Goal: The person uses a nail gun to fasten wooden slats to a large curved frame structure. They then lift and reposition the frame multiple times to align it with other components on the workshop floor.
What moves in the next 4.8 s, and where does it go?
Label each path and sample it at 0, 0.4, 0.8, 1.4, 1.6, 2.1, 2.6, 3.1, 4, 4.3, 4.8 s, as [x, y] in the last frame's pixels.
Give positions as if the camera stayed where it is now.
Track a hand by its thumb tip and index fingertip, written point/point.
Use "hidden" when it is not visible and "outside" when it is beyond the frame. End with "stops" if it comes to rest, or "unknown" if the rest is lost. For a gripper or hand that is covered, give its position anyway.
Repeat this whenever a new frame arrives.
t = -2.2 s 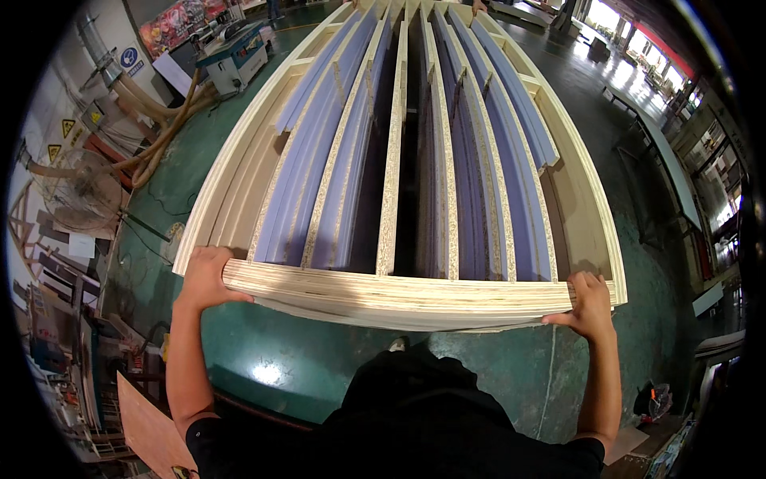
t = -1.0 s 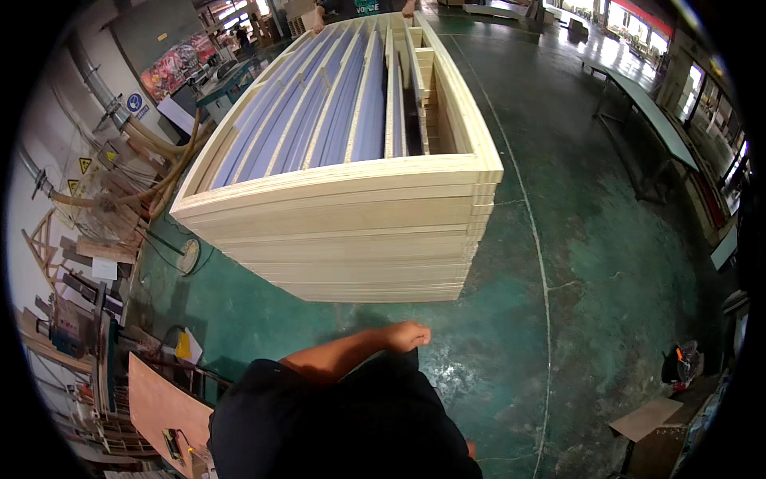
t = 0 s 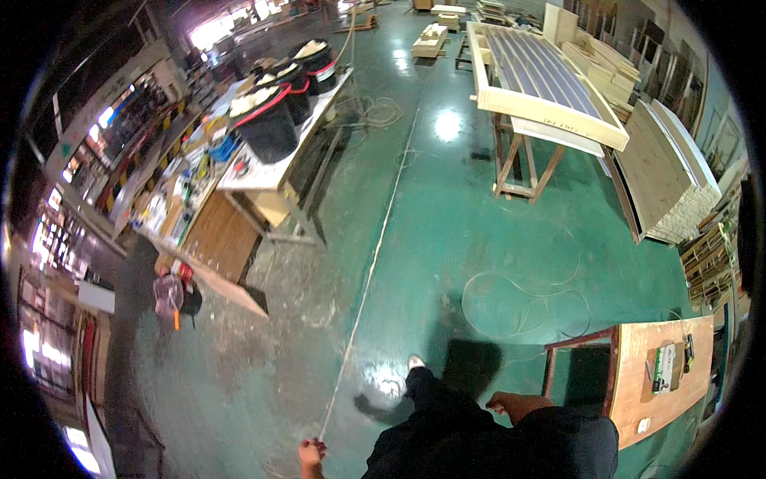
large slatted wooden frame: [535, 72] [535, 72] [535, 72] [535, 72] [535, 72] [535, 72] [535, 72] [535, 72] [504, 21] [512, 24] [514, 28]
left hand: [317, 436]/[319, 438] [348, 340]/[351, 343] [338, 197]/[337, 199] [371, 138]/[369, 144] [378, 129]/[376, 134] [409, 52]/[409, 57] [403, 69]/[402, 71] [435, 34]/[435, 35] [508, 33]/[512, 34] [523, 33]/[531, 31] [526, 37]/[533, 36]
right hand: [486, 405]/[485, 403] [452, 269]/[453, 270] [459, 238]/[460, 244] [454, 120]/[457, 127] [459, 96]/[460, 104] [459, 96]/[461, 100] [455, 32]/[455, 34] [490, 29]/[494, 27] [484, 26]/[488, 25] [476, 26]/[475, 25] [476, 28]/[474, 26]

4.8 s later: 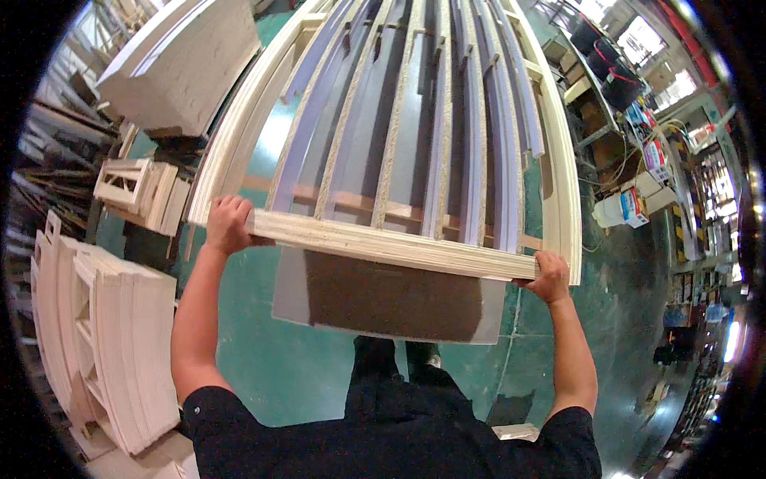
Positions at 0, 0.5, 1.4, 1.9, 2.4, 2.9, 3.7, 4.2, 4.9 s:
large slatted wooden frame: [403, 114] [445, 93] [433, 82] [411, 91] [418, 89] [410, 87] [402, 81] stops
left hand: [270, 243]/[246, 213] [267, 229]/[245, 199] [272, 218]/[256, 190] [267, 223]/[254, 204] [274, 244]/[261, 195] [275, 243]/[265, 192] [273, 236]/[259, 198] [263, 233]/[251, 209] [265, 234]/[253, 209]
right hand: [514, 282]/[535, 258] [538, 281]/[562, 258] [524, 271]/[547, 255] [515, 275]/[536, 256] [516, 280]/[525, 244] [515, 282]/[529, 247] [508, 277]/[519, 247] stops

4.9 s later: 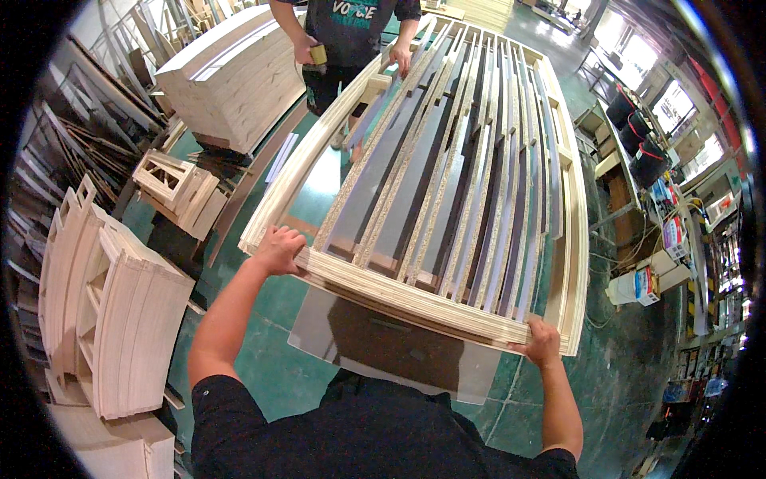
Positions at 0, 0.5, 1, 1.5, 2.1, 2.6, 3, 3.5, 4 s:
large slatted wooden frame: [452, 162] [450, 163] [447, 166] [429, 174] [424, 174] [431, 174] [430, 173] [429, 174] [436, 174]

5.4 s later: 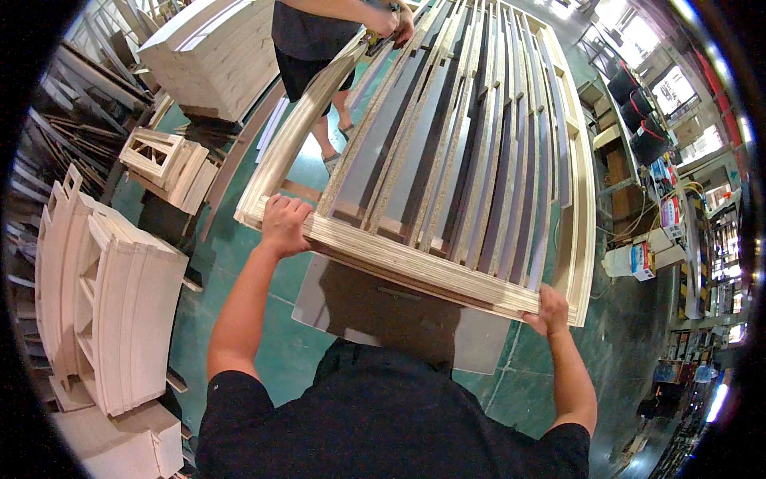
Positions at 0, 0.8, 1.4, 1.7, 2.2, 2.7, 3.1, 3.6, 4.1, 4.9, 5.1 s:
large slatted wooden frame: [452, 134] [454, 132] [457, 131] [455, 127] [452, 123] [465, 112] [467, 113] [467, 112] [466, 113] [480, 107] [504, 108]
left hand: [316, 239]/[308, 212] [313, 239]/[308, 212] [313, 240]/[307, 212] [307, 234]/[307, 212] [303, 226]/[302, 208] [307, 241]/[304, 214] [307, 240]/[305, 216] [306, 236]/[307, 215] [306, 236]/[306, 214] [320, 237]/[301, 209] [340, 237]/[320, 204]
right hand: [523, 312]/[539, 293] [521, 313]/[539, 292] [518, 312]/[537, 294] [520, 311]/[537, 290] [518, 312]/[540, 293] [516, 314]/[536, 293] [518, 312]/[534, 292] [517, 312]/[536, 296] [517, 311]/[537, 290] [529, 311]/[549, 297] [545, 310]/[565, 296]

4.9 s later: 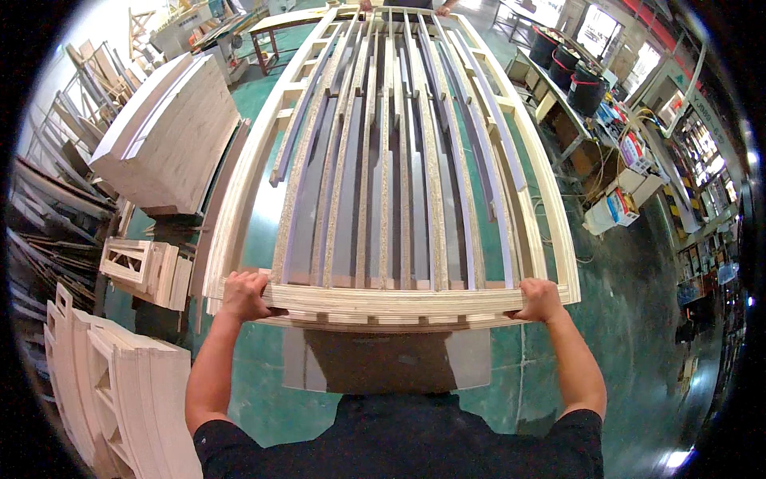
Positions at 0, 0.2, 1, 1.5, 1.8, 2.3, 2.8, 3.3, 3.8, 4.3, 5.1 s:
large slatted wooden frame: [388, 141] [409, 134] [545, 138] [542, 106] [529, 75] [506, 36] [483, 8] outside outside outside outside
left hand: [284, 310]/[260, 290] [300, 306]/[273, 283] [472, 250]/[448, 228] [498, 187]/[479, 170] [487, 141]/[469, 126] [469, 83]/[454, 69] [449, 38]/[437, 29] [431, 8]/[424, 0] outside outside outside
right hand: [507, 312]/[523, 292] [523, 305]/[540, 285] [608, 246]/[616, 229] [608, 198]/[614, 184] [595, 165]/[599, 154] [572, 113]/[577, 105] [541, 65]/[546, 59] [517, 29]/[521, 24] [493, 5]/[498, 1] outside outside

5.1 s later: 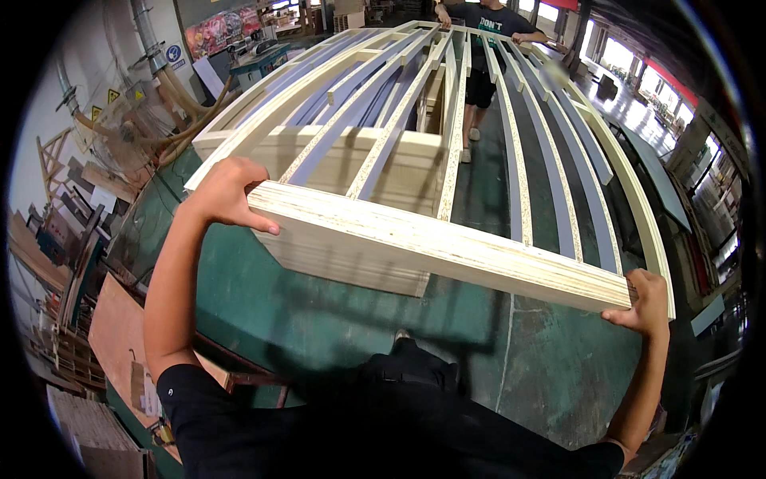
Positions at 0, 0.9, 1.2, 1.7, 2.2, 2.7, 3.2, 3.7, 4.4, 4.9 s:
large slatted wooden frame: [443, 120] [360, 61] [349, 61] [343, 62] [336, 63] [331, 64] [330, 66] [329, 63] [367, 65] [375, 65]
left hand: [275, 231]/[252, 192] [252, 143]/[242, 123] [242, 148]/[234, 129] [233, 154]/[229, 137] [233, 154]/[231, 136] [235, 155]/[229, 138] [231, 148]/[227, 130] [232, 149]/[227, 133] [181, 153]/[192, 156] [181, 160]/[183, 157]
right hand: [601, 317]/[631, 289] [490, 181]/[521, 160] [472, 176]/[501, 155] [452, 172]/[482, 150] [451, 170]/[477, 146] [448, 167]/[478, 145] [447, 163]/[478, 141] [447, 160]/[478, 140] [575, 183]/[562, 179] [567, 175]/[557, 173]

